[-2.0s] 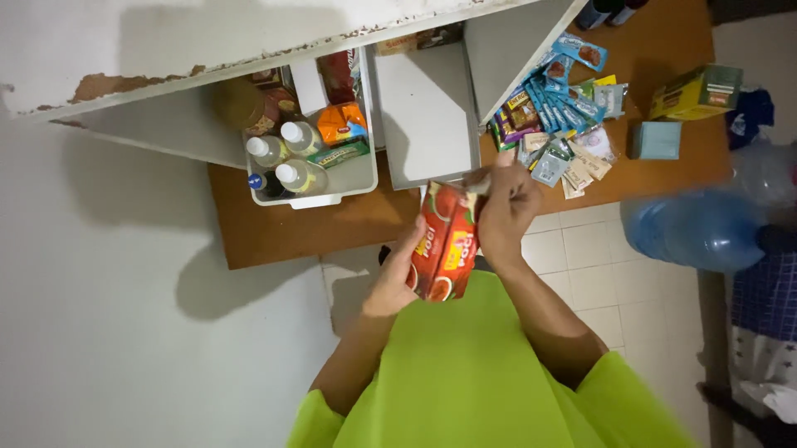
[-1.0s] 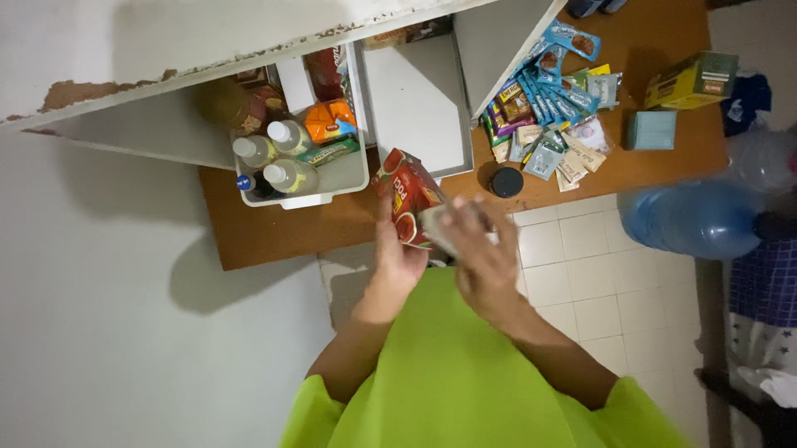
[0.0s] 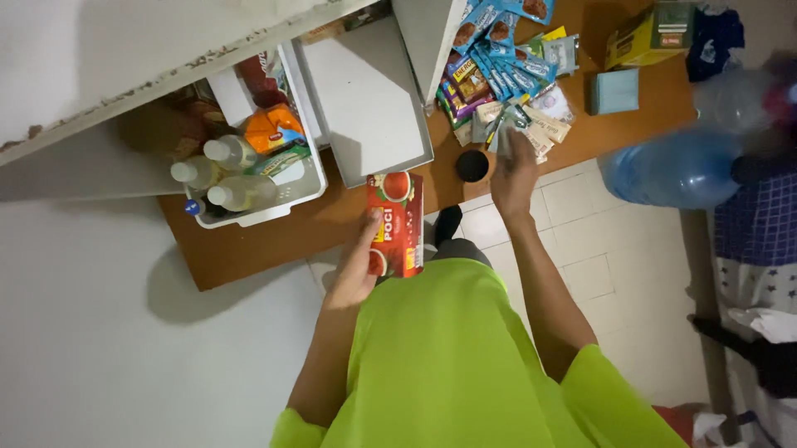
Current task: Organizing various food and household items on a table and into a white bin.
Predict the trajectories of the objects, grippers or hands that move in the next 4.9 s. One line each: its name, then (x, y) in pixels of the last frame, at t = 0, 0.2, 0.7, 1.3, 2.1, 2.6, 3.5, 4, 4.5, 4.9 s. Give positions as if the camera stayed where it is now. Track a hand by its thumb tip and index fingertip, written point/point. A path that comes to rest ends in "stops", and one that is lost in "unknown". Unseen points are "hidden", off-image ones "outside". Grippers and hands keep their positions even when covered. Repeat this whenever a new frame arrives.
red Poci tea box: (396, 224) (406, 212) (433, 167) (406, 127) (390, 80) (388, 79) (412, 41) stops
green and yellow tea box: (650, 35) (650, 35) (650, 35) (650, 35) (650, 35) (650, 35) (650, 35) (650, 35) (657, 56) (644, 66)
shallow white tray: (366, 102) (366, 102) (366, 102) (359, 108) (367, 143) (366, 143) (406, 123) stops
left hand: (374, 215)/(387, 206) (393, 207)/(400, 197) (376, 192)/(383, 192) (370, 180)/(378, 179) (384, 227)/(377, 220) (380, 227)/(381, 220) (389, 209)/(396, 203) (600, 119)/(600, 101) (693, 26)/(669, 13) (647, 33)/(630, 29)
right hand: (509, 150)/(510, 130) (489, 155)/(503, 133) (436, 188)/(456, 146) (401, 156)/(431, 127) (382, 106)/(409, 92) (377, 106)/(414, 83) (463, 195)/(472, 178) (653, 105)/(683, 95) (677, 51)/(734, 39) (667, 88)/(736, 63)

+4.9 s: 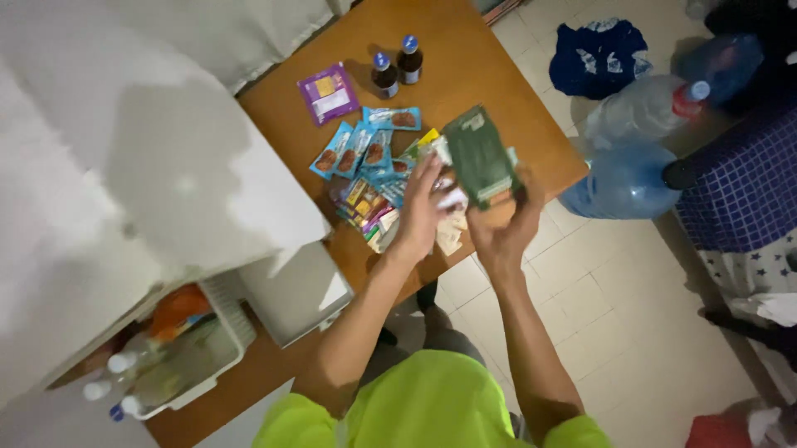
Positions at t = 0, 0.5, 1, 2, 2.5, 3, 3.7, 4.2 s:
grey wiping cloth: (389, 227) (389, 227) (395, 227) (323, 335) (333, 334) (298, 372) (284, 380) (304, 391)
green and yellow tea box: (479, 157) (355, 323) (318, 338) (322, 327) (301, 353) (308, 345) (332, 372) (340, 380)
left hand: (429, 167)/(431, 151) (328, 351)/(318, 308) (279, 372)/(278, 335) (253, 375)/(277, 353) (192, 424)/(237, 375) (213, 420)/(242, 368) outside/(259, 387) outside/(269, 394)
right hand: (473, 202)/(516, 173) (383, 376)/(386, 341) (389, 264)/(392, 253) (293, 401)/(289, 397) (293, 405)/(300, 395) outside outside outside

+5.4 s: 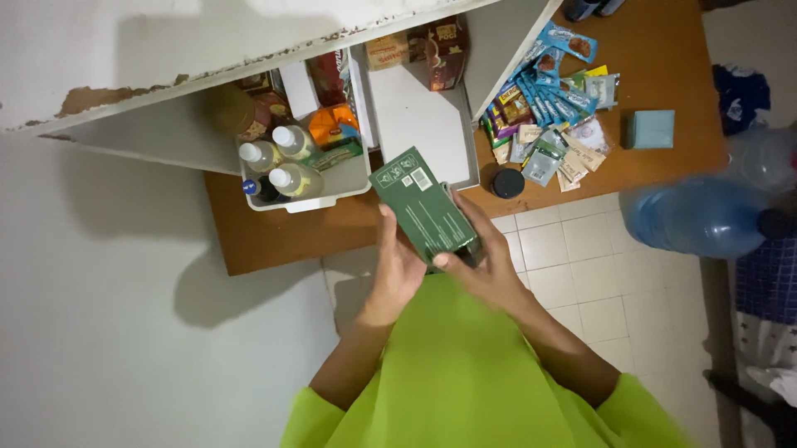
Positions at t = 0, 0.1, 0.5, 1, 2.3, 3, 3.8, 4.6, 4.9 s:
grey wiping cloth: (458, 212) (465, 213) (446, 210) (449, 192) (425, 243) (469, 180) (498, 183) (488, 227) (520, 191)
green and yellow tea box: (422, 207) (419, 204) (407, 196) (422, 216) (397, 193) (430, 206) (451, 238) (458, 256) (451, 220)
left hand: (383, 209)/(407, 191) (376, 208)/(412, 187) (375, 188)/(402, 177) (410, 205)/(394, 184) (359, 179)/(388, 163) (405, 207)/(410, 187) (424, 222)/(446, 226) (440, 225)/(467, 236) (427, 204)/(454, 205)
right hand: (437, 257)/(453, 195) (445, 248)/(455, 196) (456, 235)/(447, 211) (463, 214)/(455, 188) (456, 285)/(419, 254) (473, 199)/(464, 176) (531, 187)/(512, 160) (511, 206)/(516, 204) (539, 178)/(539, 173)

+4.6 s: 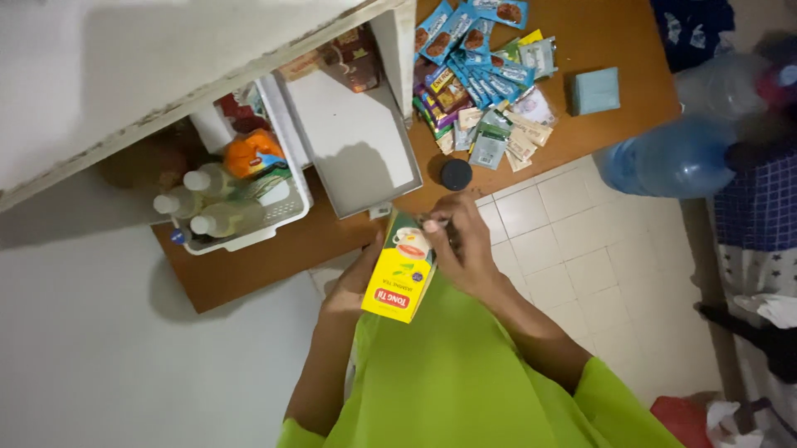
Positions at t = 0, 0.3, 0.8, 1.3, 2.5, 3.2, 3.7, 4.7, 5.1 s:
grey wiping cloth: (438, 224) (475, 174) (457, 167) (451, 161) stops
green and yellow tea box: (403, 265) (393, 228) (388, 203) (366, 185) (326, 133) (313, 126) (307, 118) (298, 90) (298, 90)
shallow white tray: (351, 137) (351, 137) (351, 137) (351, 137) (365, 137) (366, 152) (362, 157) (358, 155) (355, 149)
left hand: (379, 237)/(411, 242) (364, 216)/(395, 211) (353, 203)/(391, 192) (327, 198)/(372, 178) (345, 216)/(344, 209) (355, 233)/(353, 225) (357, 237)/(355, 234) (352, 230)/(354, 225) (349, 225)/(346, 219)
right hand: (429, 220)/(435, 216) (475, 169)/(474, 165) (452, 181)/(460, 154) (374, 230)/(416, 181) (335, 176)/(371, 132) (326, 165)/(336, 139) (323, 155)/(328, 130) (356, 145)/(356, 115) (359, 167)/(355, 145)

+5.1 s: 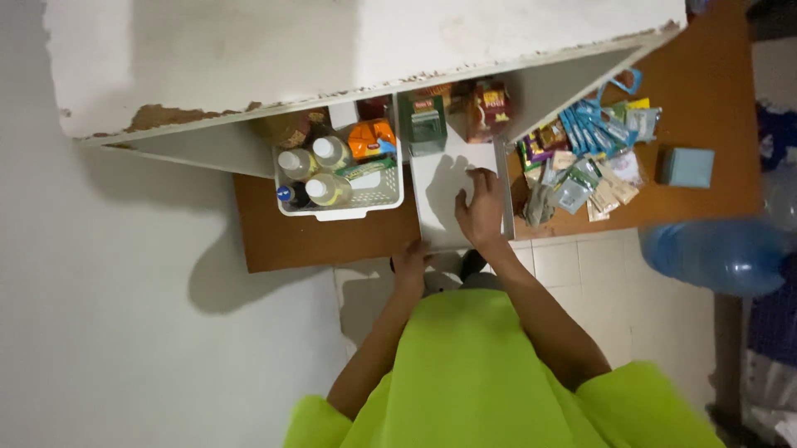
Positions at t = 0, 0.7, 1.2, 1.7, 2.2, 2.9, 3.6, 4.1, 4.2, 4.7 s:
grey wiping cloth: (538, 204) (538, 204) (538, 204) (538, 204) (538, 204) (538, 204) (536, 215) (539, 194) (478, 187) (494, 230)
small light blue box: (687, 167) (687, 167) (687, 167) (687, 167) (686, 180) (554, 190) (488, 211) (487, 216) (510, 204) (472, 261)
shallow white tray: (458, 174) (463, 155) stops
left hand: (426, 242)/(421, 235) (420, 202)/(419, 198) (444, 222)/(437, 210) (629, 211)/(634, 196) (676, 186)/(666, 165) (564, 193)/(544, 175) (490, 220)/(469, 210) (489, 219)/(483, 212) (481, 223)/(474, 207) (461, 251)/(465, 238)
right hand: (465, 192)/(469, 172) (493, 240)/(496, 226) (518, 236)/(522, 220) (678, 210)/(706, 201) (682, 186)/(732, 178) (604, 227)/(625, 206) (536, 220)/(547, 211) (534, 247)/(535, 242) (500, 257)/(504, 251) (498, 244)/(496, 229)

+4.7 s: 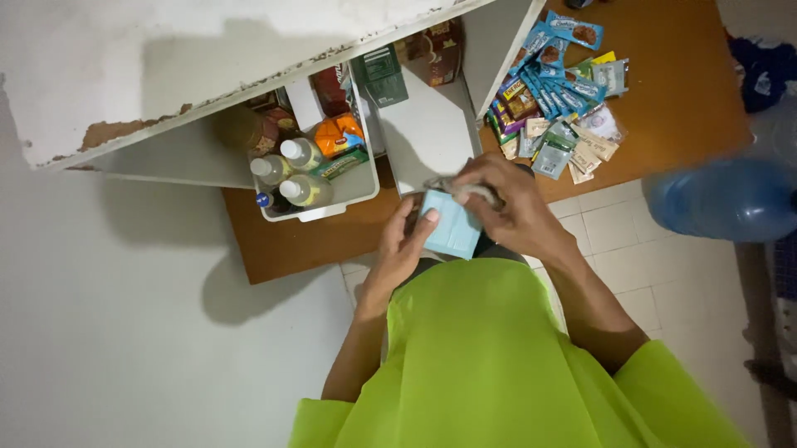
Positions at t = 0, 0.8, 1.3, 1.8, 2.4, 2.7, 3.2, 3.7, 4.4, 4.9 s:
grey wiping cloth: (463, 189) (478, 166) (470, 181) (511, 185) (484, 187) (418, 186) (442, 197) (432, 217) (481, 190) (455, 192)
small light blue box: (450, 224) (448, 211) (450, 208) (459, 220) (449, 217) (414, 202) (393, 202) (388, 201) (435, 206) (421, 204)
left hand: (434, 214)/(438, 202) (432, 210)/(423, 187) (441, 212)/(433, 189) (451, 221)/(442, 200) (434, 208)/(430, 195) (400, 209)/(382, 199) (376, 208)/(369, 196) (379, 208)/(370, 195) (418, 207)/(408, 221) (406, 203)/(399, 185)
right hand: (463, 199)/(457, 184) (480, 171)/(497, 160) (454, 200)/(470, 178) (486, 175)/(500, 170) (474, 188)/(471, 173) (456, 222)/(426, 216) (459, 210)/(444, 183) (424, 229)/(416, 195) (477, 191)/(472, 175) (456, 204)/(440, 174)

